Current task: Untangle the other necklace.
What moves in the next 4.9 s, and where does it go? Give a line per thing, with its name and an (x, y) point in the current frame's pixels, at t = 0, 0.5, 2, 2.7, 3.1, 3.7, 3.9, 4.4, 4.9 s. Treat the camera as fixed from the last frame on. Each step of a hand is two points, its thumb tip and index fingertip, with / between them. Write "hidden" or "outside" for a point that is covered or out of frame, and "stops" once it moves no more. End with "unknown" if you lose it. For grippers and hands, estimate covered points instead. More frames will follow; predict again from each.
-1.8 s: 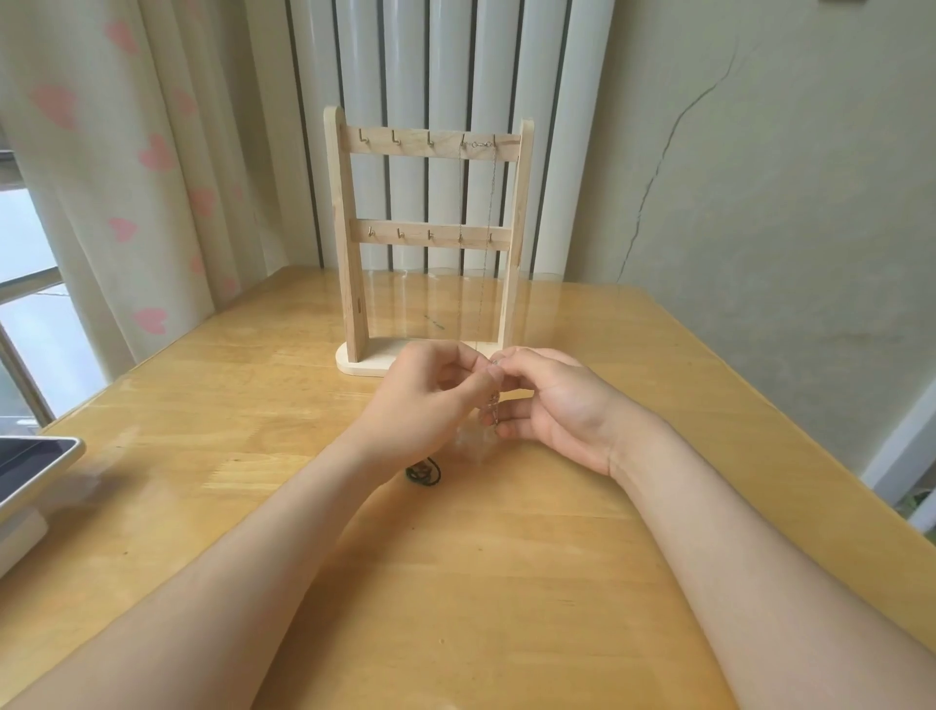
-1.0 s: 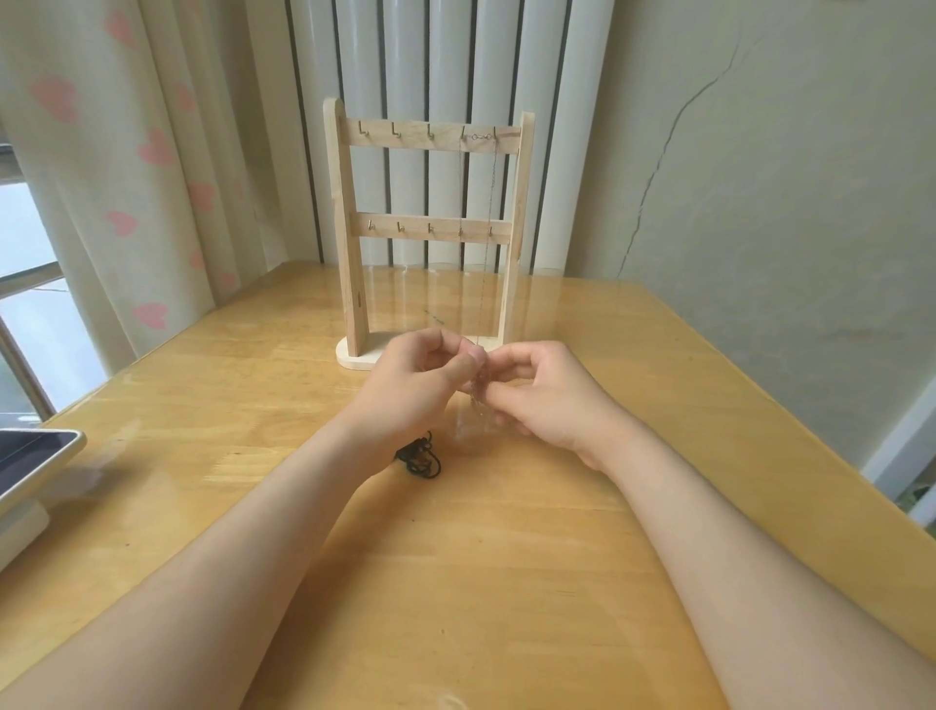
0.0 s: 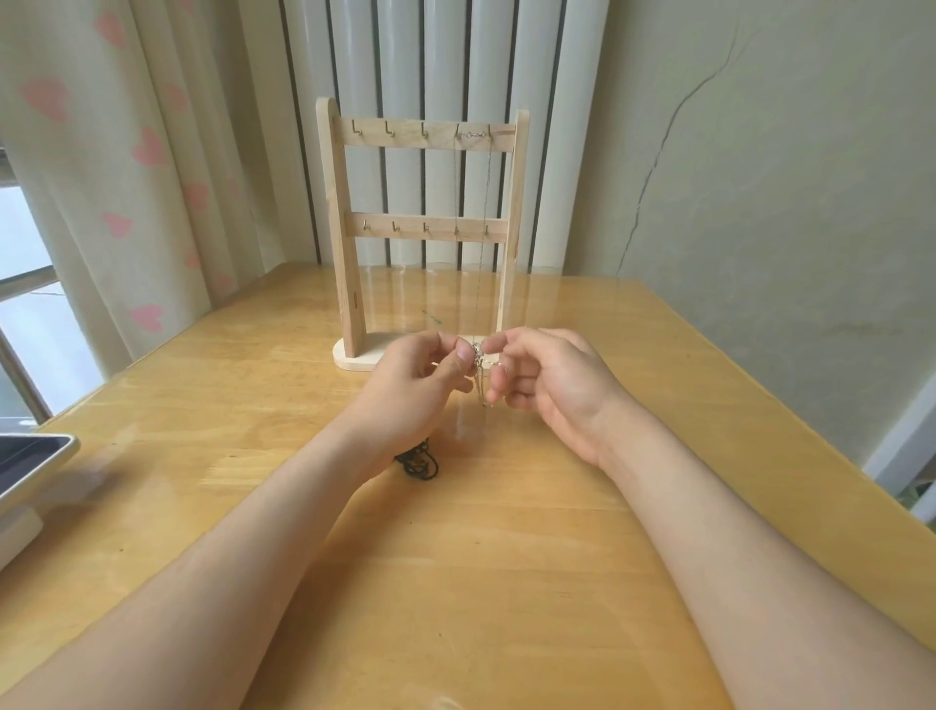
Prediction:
thin silver beaded chain necklace: (481, 367) (477, 371) (466, 368) (462, 371) (465, 377) (480, 364) (489, 365) (475, 366) (480, 371)
left hand: (468, 345)/(474, 360) (470, 357)/(470, 369) (448, 345)/(458, 330) (438, 352)/(460, 364) (441, 363)/(462, 387) (490, 365)/(483, 353) (481, 360)/(479, 368) (462, 355)/(457, 385) (469, 370)/(474, 386)
right hand: (508, 352)/(484, 350) (485, 367)/(486, 361) (472, 390)/(473, 364) (483, 355)/(478, 364) (490, 362)/(489, 378) (503, 352)/(494, 370) (499, 354)/(491, 371) (504, 364)/(496, 351) (489, 373)/(486, 369)

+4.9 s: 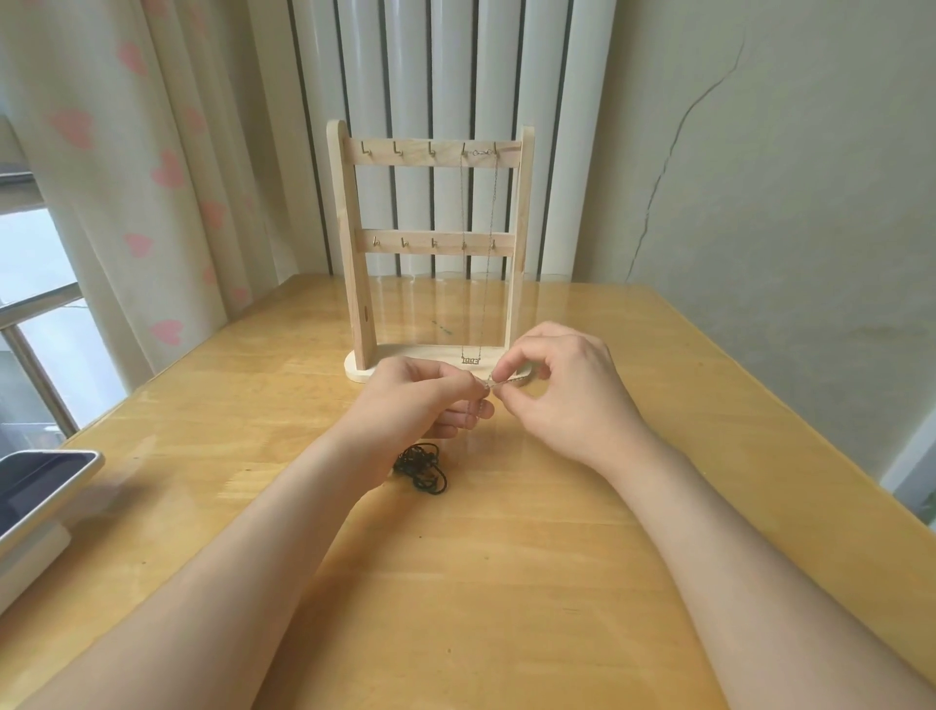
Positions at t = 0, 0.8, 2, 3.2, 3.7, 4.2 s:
thin silver beaded chain necklace: (488, 385) (487, 396) (483, 380) (473, 414) (483, 385) (484, 397)
left hand: (477, 385)/(482, 399) (474, 380)/(481, 396) (476, 380)/(478, 381) (468, 386)/(469, 399) (468, 371)/(476, 389) (476, 379)/(477, 395)
right hand: (497, 386)/(494, 384) (485, 395)/(490, 404) (486, 370)/(481, 387) (483, 390)/(470, 409) (486, 370)/(464, 400) (484, 389)/(490, 395)

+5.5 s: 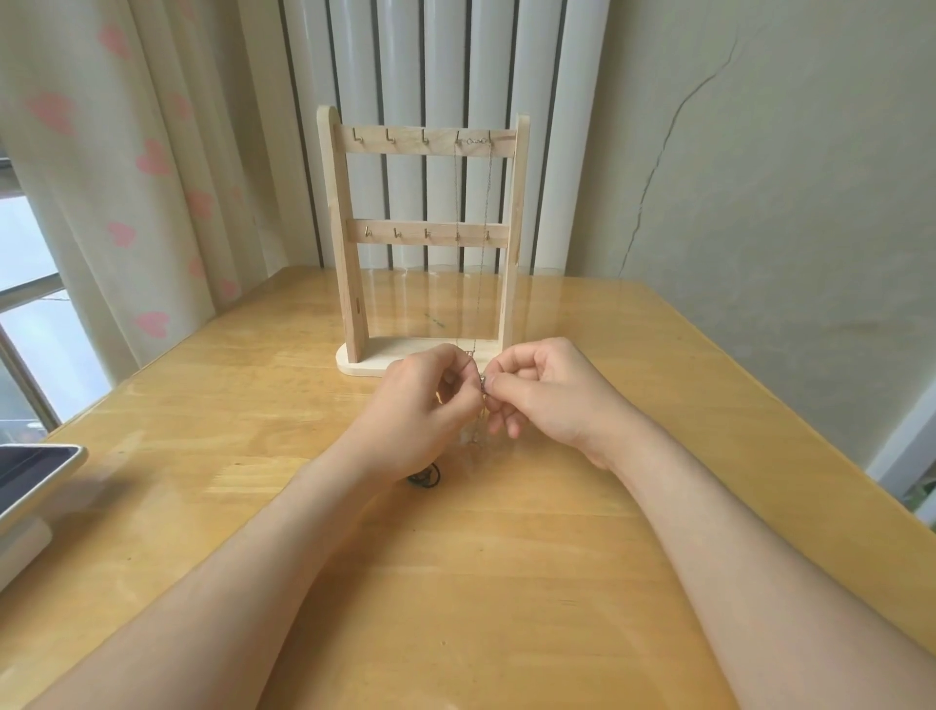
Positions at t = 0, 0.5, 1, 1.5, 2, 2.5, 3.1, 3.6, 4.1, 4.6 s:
thin silver beaded chain necklace: (484, 392) (495, 391) (488, 406) (484, 390) (485, 395) (486, 384) (468, 374) (472, 370) (449, 377) (460, 365)
left hand: (478, 382)/(475, 400) (474, 390)/(469, 400) (478, 387)/(477, 391) (470, 372)/(472, 377) (475, 380)/(474, 390) (474, 377)/(466, 386) (461, 359)/(452, 370) (456, 345)/(454, 360) (442, 349)/(430, 355) (458, 349)/(470, 332)
right hand: (493, 386)/(485, 396) (502, 382)/(504, 396) (493, 374)/(492, 397) (492, 362)/(494, 381) (486, 364)/(483, 384) (493, 366)/(493, 386) (484, 370)/(472, 382) (476, 341)/(460, 371) (457, 367)/(439, 389) (465, 380)/(455, 383)

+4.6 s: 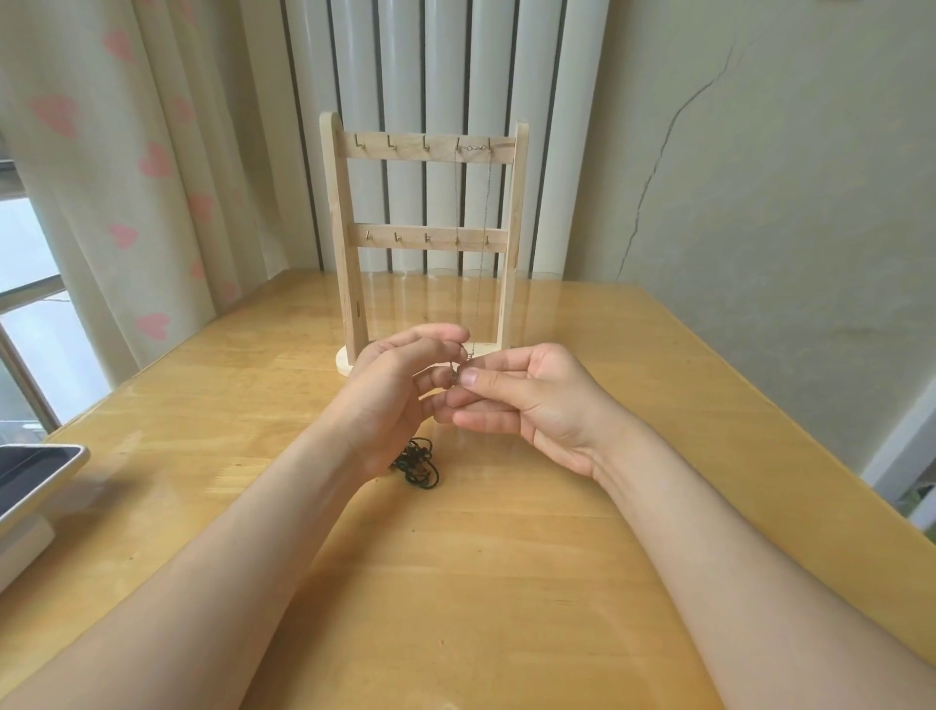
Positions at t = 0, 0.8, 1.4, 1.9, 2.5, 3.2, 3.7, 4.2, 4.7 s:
thin silver beaded chain necklace: (459, 367) (471, 363) (464, 361) (472, 368) (472, 354) (474, 375) (480, 393) (479, 393) (473, 409)
left hand: (457, 352)/(469, 335) (425, 356)/(416, 337) (417, 359)/(430, 362) (443, 353)/(465, 369) (465, 354)/(463, 364) (466, 359)/(468, 375) (476, 375)/(475, 385) (472, 408)/(456, 414) (473, 385)/(470, 404)
right hand: (464, 383)/(454, 386) (495, 361)/(495, 373) (523, 314)/(542, 328) (486, 344)/(538, 374) (492, 360)/(499, 395) (480, 370)/(494, 354) (488, 370)/(499, 352) (482, 385)/(490, 376) (478, 397)/(494, 371)

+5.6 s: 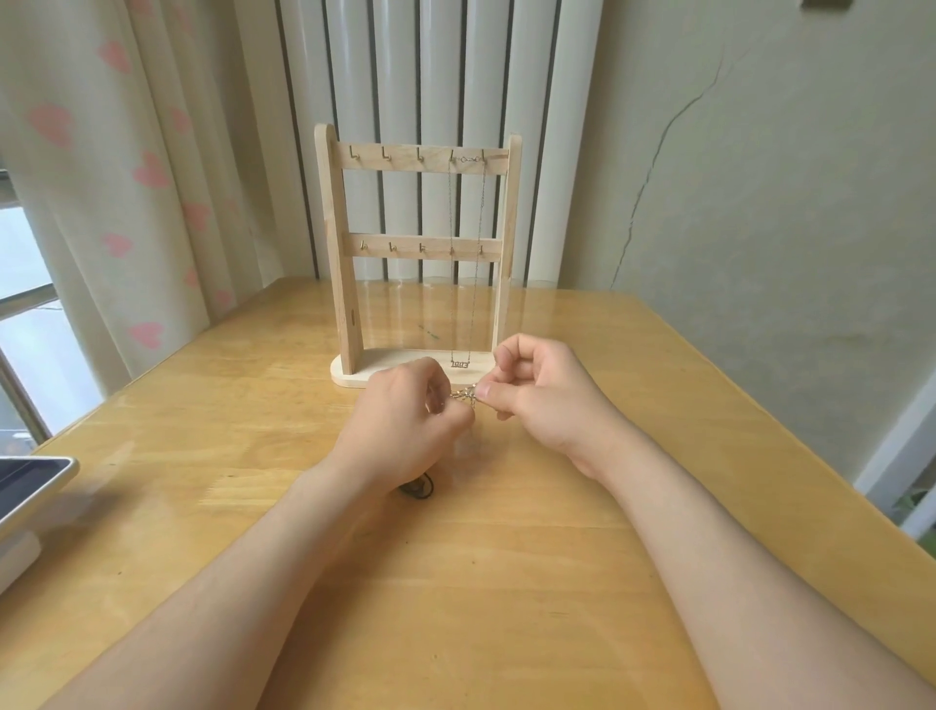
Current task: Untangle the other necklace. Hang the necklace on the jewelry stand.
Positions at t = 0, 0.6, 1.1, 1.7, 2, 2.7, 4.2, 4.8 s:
thin silver beaded chain necklace: (468, 395) (477, 386) (474, 393) (482, 399) (488, 375) (463, 346) (461, 343) (427, 178)
left hand: (461, 401)/(445, 409) (449, 377)/(476, 379) (462, 368)/(467, 383) (470, 387)/(451, 392) (457, 391)/(471, 370) (414, 383)/(439, 370) (425, 339)/(430, 345) (393, 141)/(396, 159)
right hand: (480, 390)/(499, 376) (493, 381)/(519, 378) (482, 388)/(497, 376) (481, 400)/(480, 409) (498, 359)/(519, 382) (509, 338)/(501, 341) (490, 324)/(478, 341) (443, 169)/(446, 185)

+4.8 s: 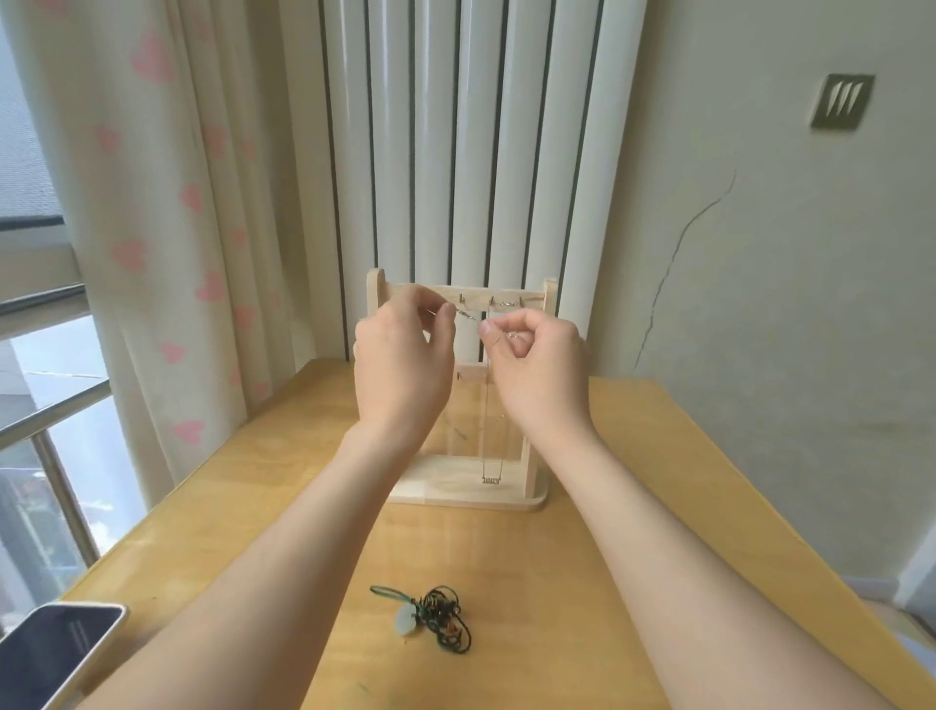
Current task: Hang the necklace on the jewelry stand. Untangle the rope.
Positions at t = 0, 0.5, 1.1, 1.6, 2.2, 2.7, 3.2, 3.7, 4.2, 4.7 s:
thin silver beaded chain necklace: (467, 315) (462, 367) (461, 365) (456, 372) stops
dark rope cord with pale pendant: (433, 613) (433, 613) (433, 613) (433, 613) (436, 605) (485, 507) (482, 503) (462, 505) (474, 523) (467, 520)
left hand: (441, 299)/(442, 312) (442, 291)/(445, 298) (462, 352)/(457, 365) (438, 459)/(444, 464) (397, 558)/(443, 558) (470, 544)/(476, 531) (474, 542)/(469, 530) (445, 528)/(436, 508) (461, 538)/(475, 540) (476, 547)/(476, 527)
right hand: (485, 322)/(488, 335) (479, 296)/(480, 313) (471, 347)/(469, 363) (490, 449)/(487, 465) (436, 612)/(445, 611) (511, 504)/(490, 496) (482, 544)/(494, 484) (502, 521)/(493, 506) (501, 521)/(483, 524) (486, 544)/(488, 532)

